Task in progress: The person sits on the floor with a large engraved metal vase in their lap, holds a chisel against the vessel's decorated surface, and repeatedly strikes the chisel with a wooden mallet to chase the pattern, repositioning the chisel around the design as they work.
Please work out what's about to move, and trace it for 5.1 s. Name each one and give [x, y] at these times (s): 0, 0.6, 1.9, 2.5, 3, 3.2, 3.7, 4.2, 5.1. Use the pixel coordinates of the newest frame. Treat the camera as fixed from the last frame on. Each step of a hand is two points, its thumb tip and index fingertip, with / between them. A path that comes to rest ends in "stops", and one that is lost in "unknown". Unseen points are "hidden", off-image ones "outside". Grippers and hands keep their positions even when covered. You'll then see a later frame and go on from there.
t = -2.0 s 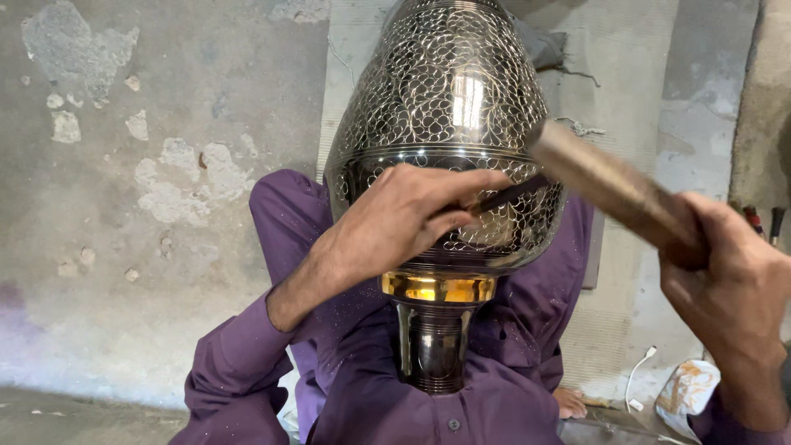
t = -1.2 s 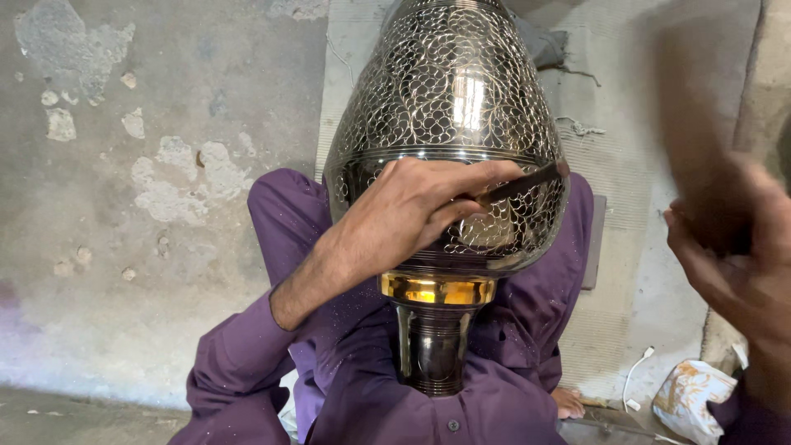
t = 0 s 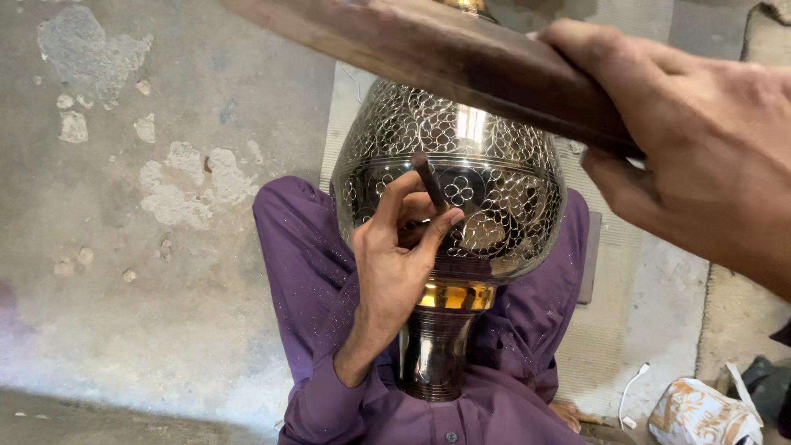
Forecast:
wooden mallet stick: [451, 59] [467, 113] [538, 140] [543, 191] [700, 296] [709, 248] [601, 188] [600, 139] [536, 113]
dark metal chisel: [433, 188] [430, 189] [468, 188] [509, 222] [518, 242] [510, 218] [504, 189] [475, 176] [439, 175]
left hand: [459, 214]/[434, 173] [457, 212]/[429, 179] [462, 220]/[465, 175] [468, 235]/[512, 210] [457, 227]/[521, 221] [470, 229]/[514, 200] [472, 220]/[503, 174] [463, 207]/[474, 159] [452, 207]/[436, 160]
right hand: [596, 139]/[550, 53] [609, 131]/[534, 49] [636, 178]/[635, 119] [609, 246]/[600, 196] [623, 262]/[668, 241] [618, 254]/[665, 222] [642, 252]/[655, 192] [684, 194]/[667, 110] [639, 158]/[594, 76]

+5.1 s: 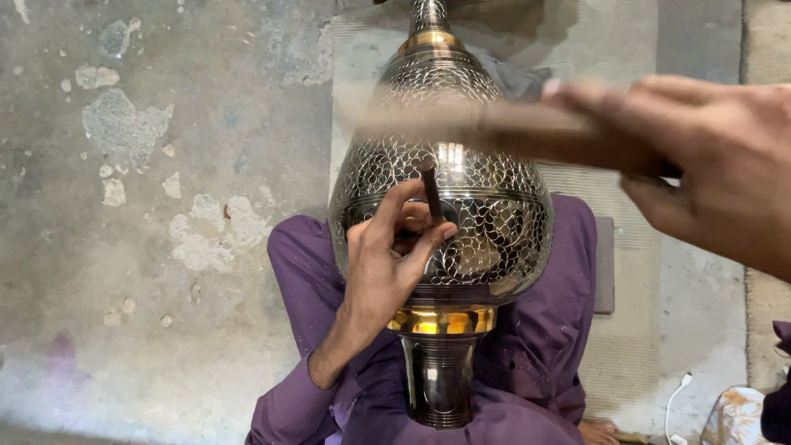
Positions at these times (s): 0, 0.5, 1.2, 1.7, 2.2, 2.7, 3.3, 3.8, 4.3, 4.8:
wooden mallet stick: [519, 131] [576, 176] [659, 119] [582, 174] [635, 169] [647, 177] [595, 212] [624, 238] [684, 299] [667, 279]
dark metal chisel: [434, 200] [466, 201] [485, 186] [489, 193] [491, 198] [497, 208] [504, 215] [507, 229] [509, 241] [380, 165]
left hand: [451, 230]/[430, 187] [457, 229]/[463, 182] [463, 225]/[484, 172] [466, 229]/[486, 177] [465, 231]/[491, 183] [468, 235]/[503, 192] [474, 238]/[512, 198] [469, 246]/[510, 215] [467, 246]/[510, 226] [402, 194]/[371, 140]
right hand: [631, 163]/[569, 90] [655, 222]/[630, 157] [629, 216]/[650, 161] [620, 230]/[619, 171] [647, 237]/[684, 177] [622, 242]/[659, 193] [635, 258]/[647, 219] [635, 271]/[662, 243] [613, 283]/[636, 271] [549, 286]/[556, 272]

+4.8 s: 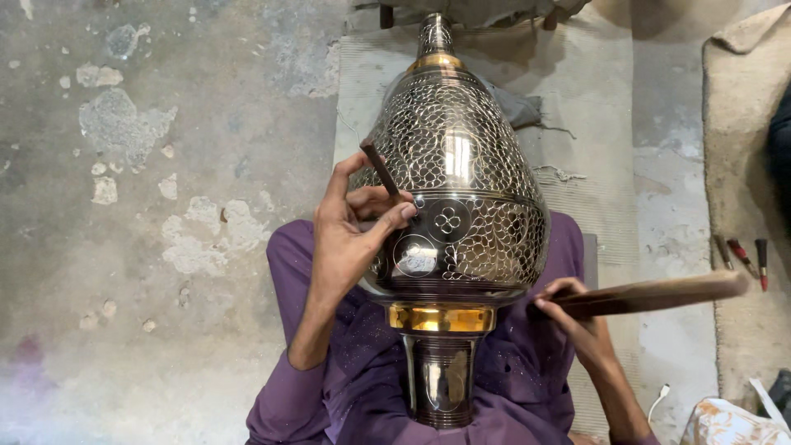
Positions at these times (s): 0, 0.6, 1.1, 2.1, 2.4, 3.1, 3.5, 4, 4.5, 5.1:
wooden mallet stick: [645, 295] [665, 112] [506, 77] [481, 107] [463, 72] [463, 74] [469, 117] [459, 114] [509, 128] [553, 196]
dark metal chisel: [384, 174] [420, 168] [429, 169] [426, 172] [427, 176] [427, 184] [427, 188] [425, 195] [436, 206] [464, 146]
left hand: [405, 203]/[377, 151] [434, 198]/[416, 152] [441, 202]/[425, 149] [438, 203]/[421, 158] [438, 208]/[420, 162] [439, 213]/[422, 167] [439, 219]/[423, 174] [440, 224]/[421, 182] [444, 237]/[434, 190] [460, 185]/[466, 124]
right hand: [536, 301]/[542, 288] [609, 217]/[624, 176] [589, 122]/[558, 42] [580, 115]/[531, 52] [573, 119]/[523, 49] [581, 128]/[530, 65] [574, 136]/[530, 69] [568, 138]/[520, 72] [614, 175]/[569, 110] [595, 242]/[594, 193]

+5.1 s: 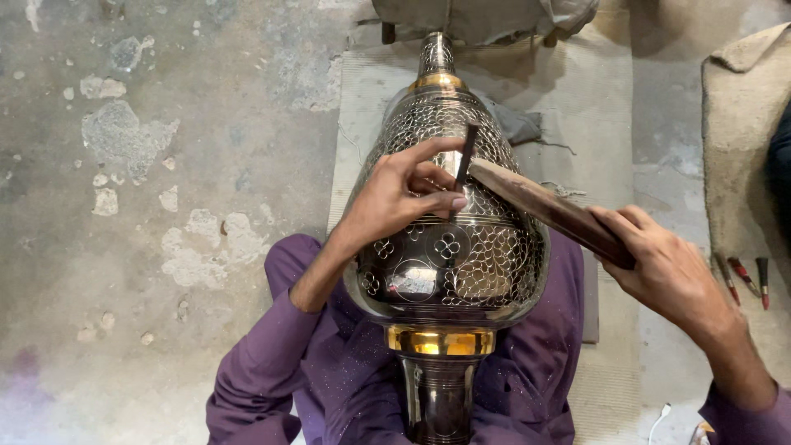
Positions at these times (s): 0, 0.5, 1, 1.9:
wooden mallet stick: [554, 211] [560, 213] [565, 224] [628, 165]
dark metal chisel: [465, 163] [505, 181] [515, 195] [499, 182]
left hand: [460, 202]/[466, 141] [477, 209]/[509, 162] [481, 215]/[527, 176] [480, 215]/[502, 167]
right hand: [596, 259]/[594, 209] [585, 261]/[587, 209] [598, 271]/[595, 221] [632, 231]/[653, 168]

